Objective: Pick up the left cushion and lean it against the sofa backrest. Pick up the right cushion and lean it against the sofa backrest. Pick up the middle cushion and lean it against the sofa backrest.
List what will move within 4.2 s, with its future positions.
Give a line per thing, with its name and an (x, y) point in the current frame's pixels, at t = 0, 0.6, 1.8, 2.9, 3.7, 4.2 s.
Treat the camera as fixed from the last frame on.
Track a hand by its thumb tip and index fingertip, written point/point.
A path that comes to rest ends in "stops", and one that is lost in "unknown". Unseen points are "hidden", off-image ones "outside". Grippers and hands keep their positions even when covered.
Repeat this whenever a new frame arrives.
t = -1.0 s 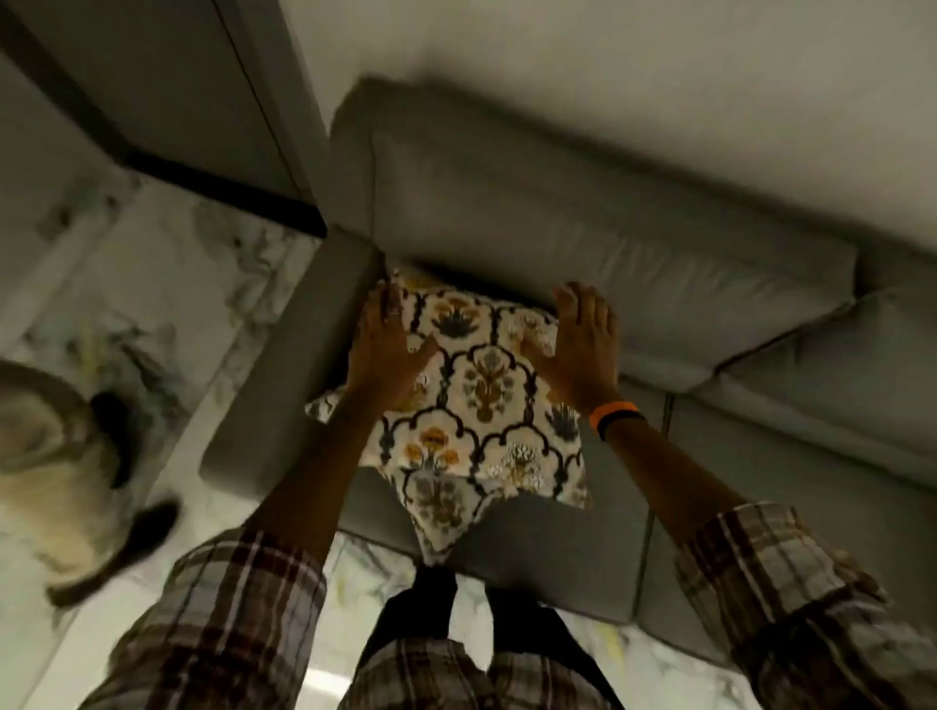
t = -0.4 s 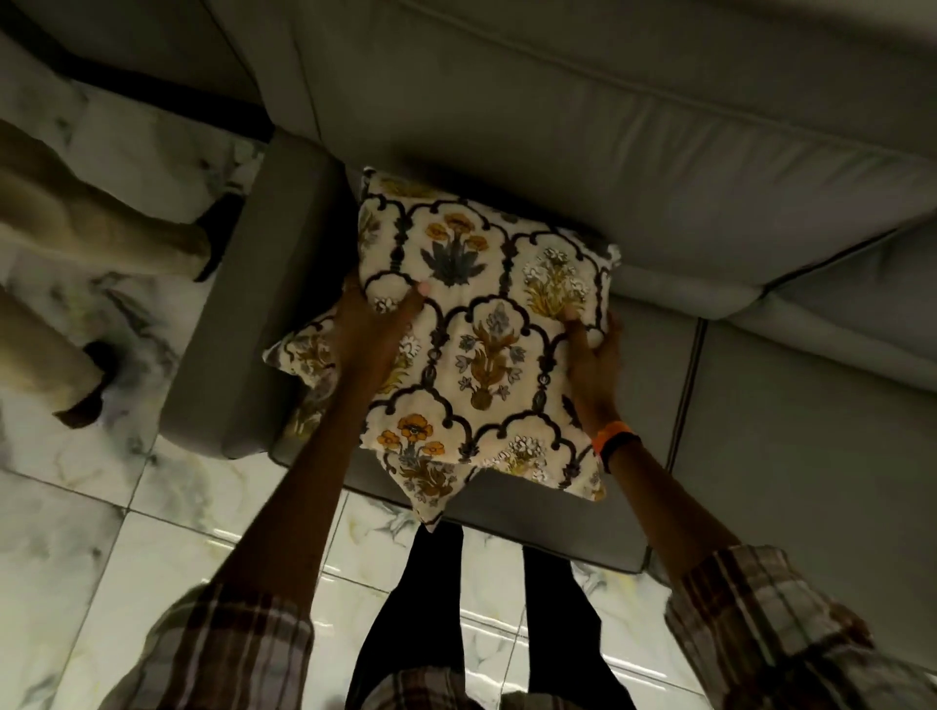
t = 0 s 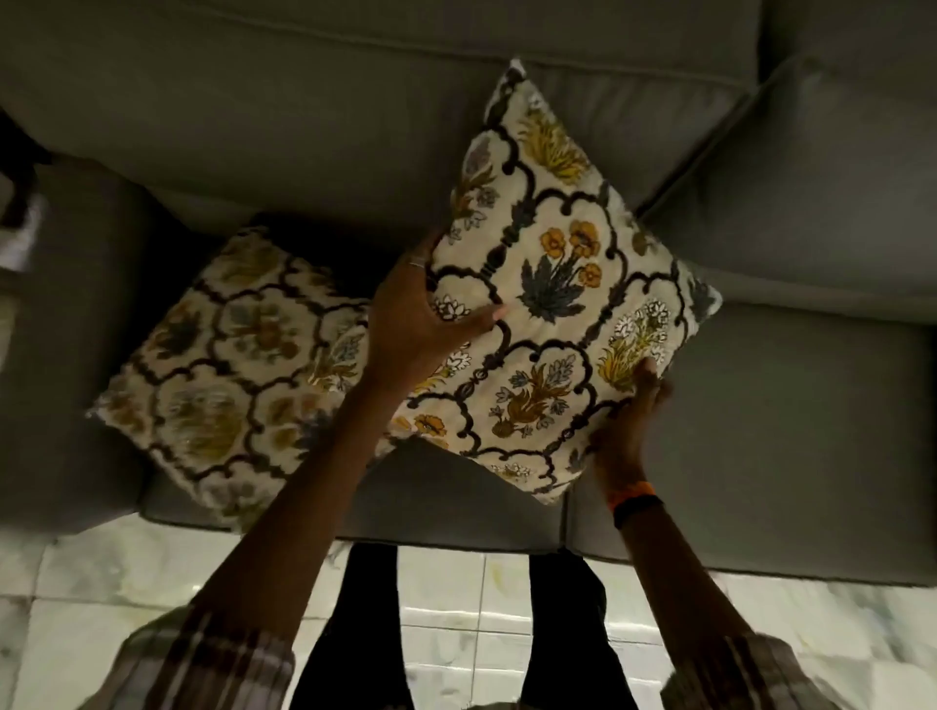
floral patterned cushion: (545, 300) (622, 282) (601, 292) stops
floral patterned cushion: (242, 373) (242, 373) (255, 376) outside outside outside
left hand: (504, 308)/(439, 237) (611, 293)/(646, 228) (139, 389)/(113, 415) outside outside (542, 446)/(560, 382)
right hand: (647, 365)/(633, 365) (632, 339)/(592, 340) (289, 257)/(308, 256) (928, 384)/(876, 368) (837, 417)/(798, 410) (581, 423)/(558, 432)

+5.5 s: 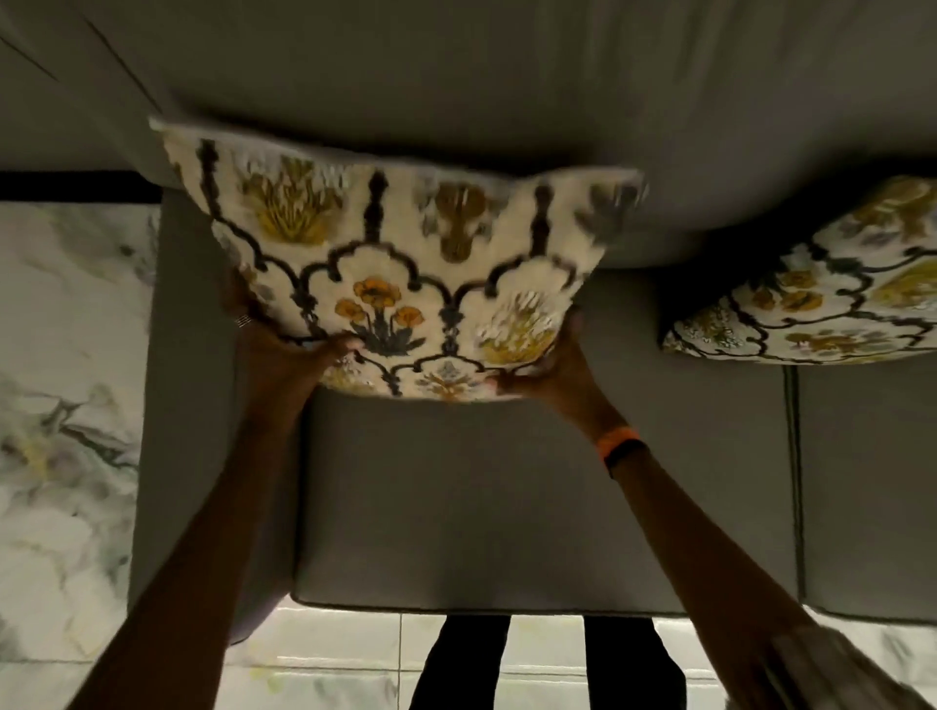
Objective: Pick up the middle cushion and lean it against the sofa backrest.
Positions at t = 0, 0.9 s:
floral patterned cushion: (403, 271) (467, 284)
left hand: (362, 340)/(288, 294) (705, 422)/(625, 353)
right hand: (485, 388)/(535, 311) (814, 398)/(873, 373)

